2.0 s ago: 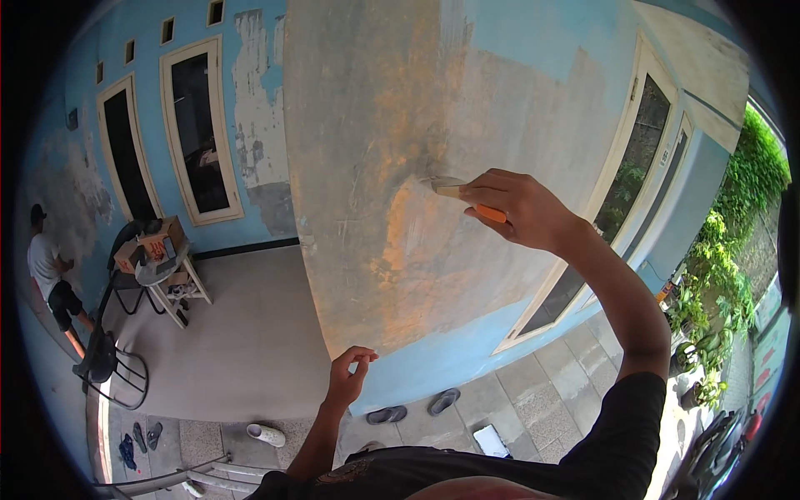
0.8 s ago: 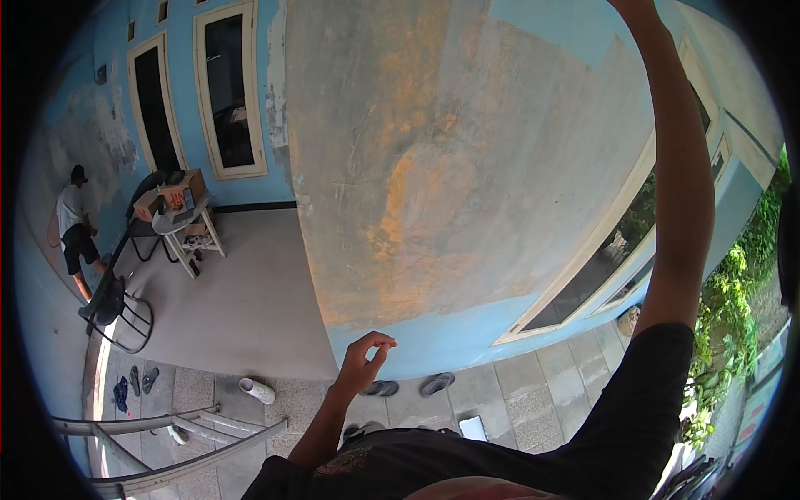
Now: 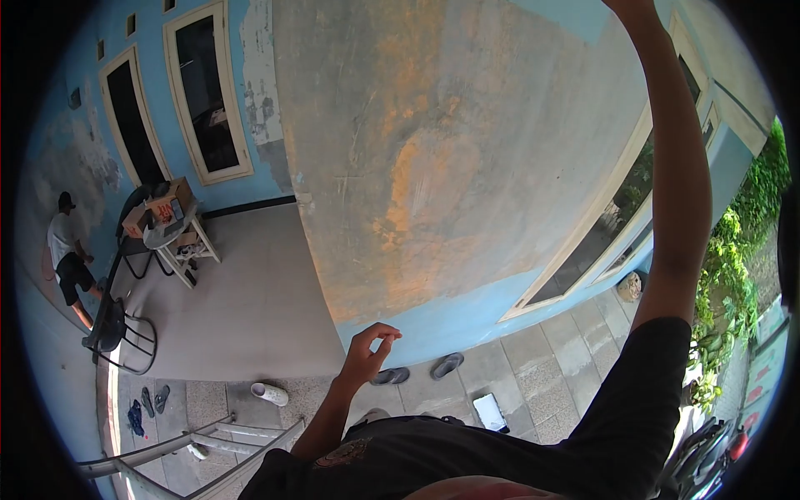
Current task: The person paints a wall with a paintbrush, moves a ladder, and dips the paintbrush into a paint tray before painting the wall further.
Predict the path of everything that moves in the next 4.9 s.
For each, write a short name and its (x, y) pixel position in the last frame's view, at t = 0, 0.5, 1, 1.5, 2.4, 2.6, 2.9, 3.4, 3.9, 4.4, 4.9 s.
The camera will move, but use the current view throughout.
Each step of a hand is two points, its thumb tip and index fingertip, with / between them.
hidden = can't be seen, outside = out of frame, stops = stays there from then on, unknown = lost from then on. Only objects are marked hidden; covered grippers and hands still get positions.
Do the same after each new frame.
paintbrush with orange handle: (444, 201) (426, 259) (447, 222) (470, 180) (511, 142) (481, 171) (475, 215) (491, 199) (482, 205) (481, 209) (466, 215)
left hand: (392, 338)/(397, 335) (372, 341)/(378, 339) (364, 340)/(371, 338) (373, 344)/(380, 343) (380, 344)/(386, 343) (382, 344)/(388, 343) (377, 341)/(384, 339) (389, 346)/(396, 344) (390, 350)/(395, 348) stops
right hand: outside (433, 269)/(432, 259) (488, 40)/(487, 29) (480, 185)/(476, 177) (524, 145)/(518, 138) (489, 181)/(490, 173) (485, 219)/(486, 213) (503, 210)/(499, 204) (483, 222)/(484, 216) (485, 224)/(485, 218) (476, 222)/(476, 216)

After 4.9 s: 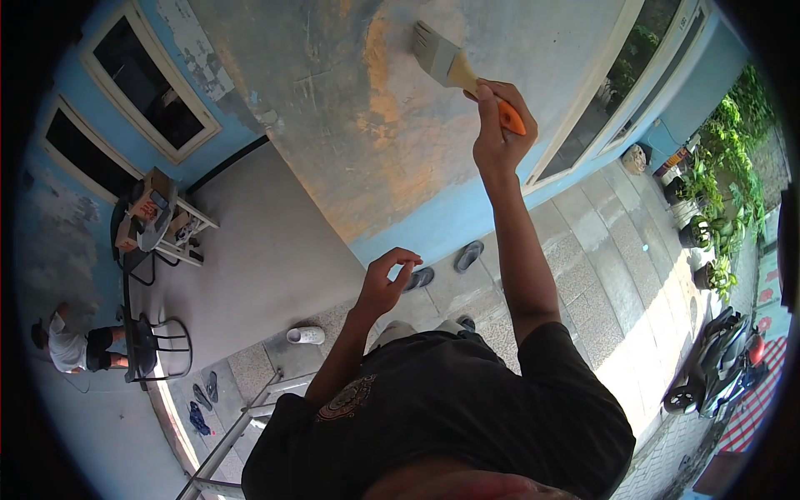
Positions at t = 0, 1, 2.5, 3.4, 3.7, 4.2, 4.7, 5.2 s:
paintbrush with orange handle: (468, 80) (419, 171) hidden outside (496, 87) (479, 113) (462, 139) hidden
left hand: (411, 264)/(417, 260) (403, 268)/(408, 265) (407, 263)/(412, 259) (413, 264)/(419, 262) (435, 258)/(440, 255) (456, 248)/(459, 243) (457, 247)/(460, 242) (444, 255)/(446, 249)
right hand: (481, 87)/(480, 80) (431, 182)/(428, 175) outside outside (513, 89)/(506, 83) unknown

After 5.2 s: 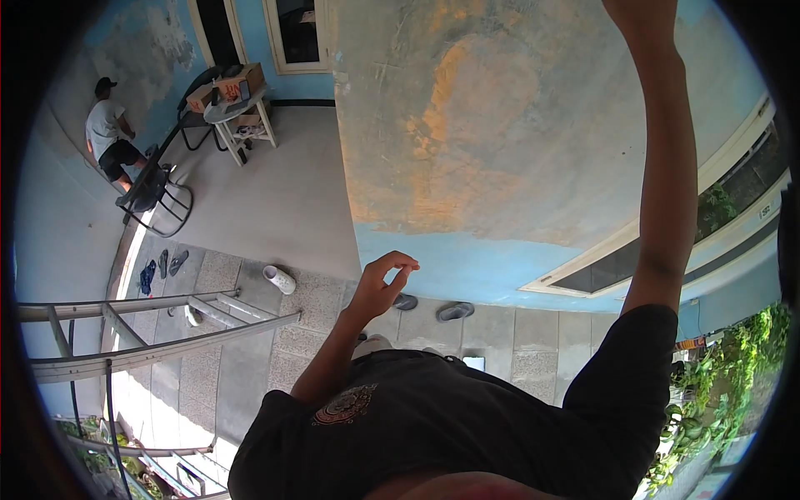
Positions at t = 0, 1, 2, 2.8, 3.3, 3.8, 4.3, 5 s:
paintbrush with orange handle: hidden hidden hidden hidden (435, 47) outside (426, 186) (441, 209)
left hand: (408, 270)/(413, 266) (401, 267)/(409, 264) (406, 267)/(411, 263) (384, 256)/(390, 253) (371, 252)/(378, 249) (364, 256)/(370, 252) (358, 258)/(364, 257) (347, 258)/(354, 258)
right hand: outside (485, 30)/(486, 24) unknown

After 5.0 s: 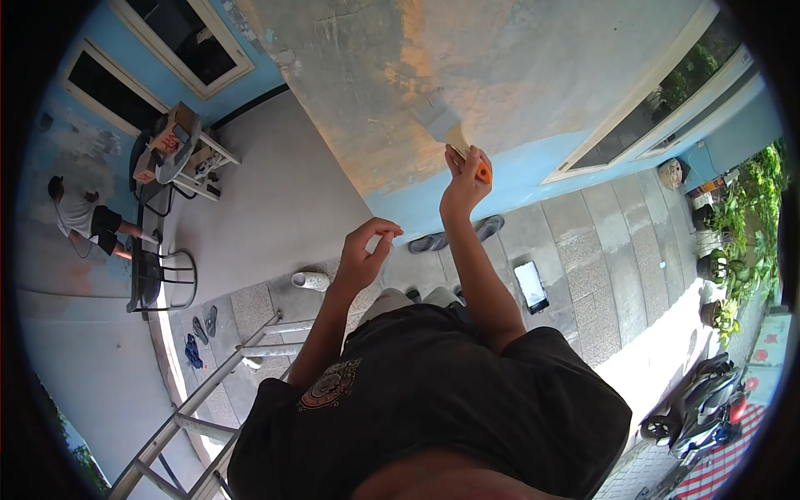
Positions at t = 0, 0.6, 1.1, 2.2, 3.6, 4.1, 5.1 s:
paintbrush with orange handle: (458, 137) (511, 77) (495, 219) (589, 322) (547, 303) (540, 305) (549, 302)
left hand: (390, 233)/(397, 230) (416, 239)/(423, 237) (455, 265)/(461, 264) (579, 294)/(581, 294) (534, 330)/(536, 328) stops
right hand: (476, 150)/(470, 146) (528, 103)/(518, 91) (505, 220)/(501, 219) (595, 326)/(593, 326) (549, 304)/(547, 304) (543, 306)/(542, 306) (551, 302)/(552, 303)

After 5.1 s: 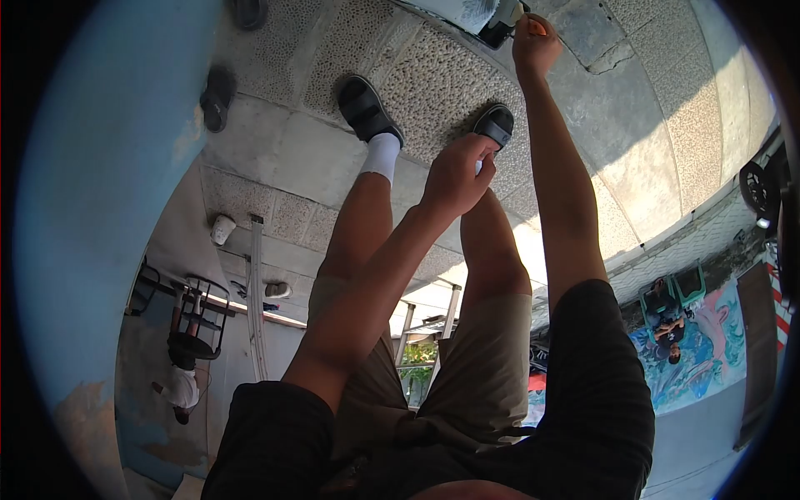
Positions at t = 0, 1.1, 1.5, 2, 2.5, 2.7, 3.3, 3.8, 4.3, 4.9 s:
paintbrush with orange handle: (518, 15) (492, 20) (497, 34) (519, 37) (724, 236) hidden hidden hidden hidden hidden
left hand: (489, 157)/(493, 146) (489, 154)/(493, 143) (490, 156)/(493, 146) (482, 163)/(485, 152) (447, 352)/(457, 347) (377, 489)/(379, 487) outside outside outside outside
right hand: (524, 16)/(528, 15) (494, 22)/(496, 18) (508, 37)/(507, 35) (531, 45)/(530, 42) (723, 265)/(729, 239) unknown

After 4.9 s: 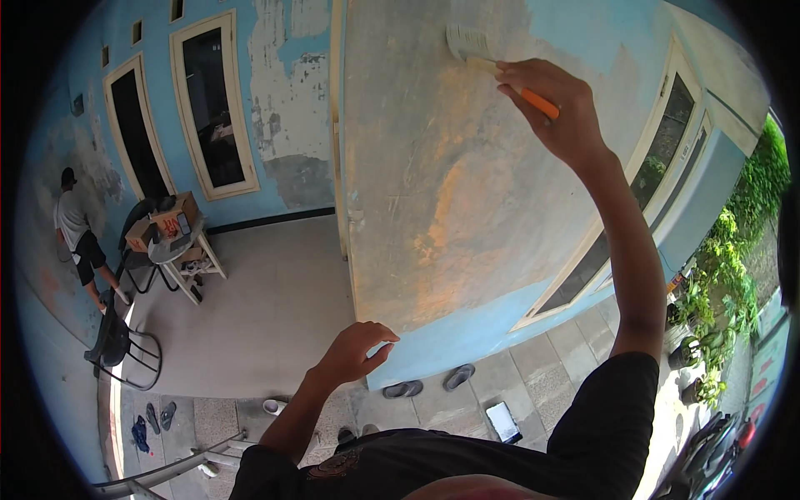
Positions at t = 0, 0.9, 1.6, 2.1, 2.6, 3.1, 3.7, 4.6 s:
paintbrush with orange handle: (495, 71) (490, 75) (502, 48) (508, 32) (484, 145) hidden hidden hidden
left hand: (390, 349)/(395, 341) (397, 340)/(402, 335) (404, 335)/(409, 329) (407, 335)/(413, 329) (407, 333)/(413, 328) (416, 333)/(421, 328) (434, 339)/(439, 332) (457, 344)/(459, 338)
right hand: (505, 91)/(503, 80) (500, 91)/(497, 84) outside (526, 31)/(521, 26) (501, 153)/(498, 149) outside outside outside

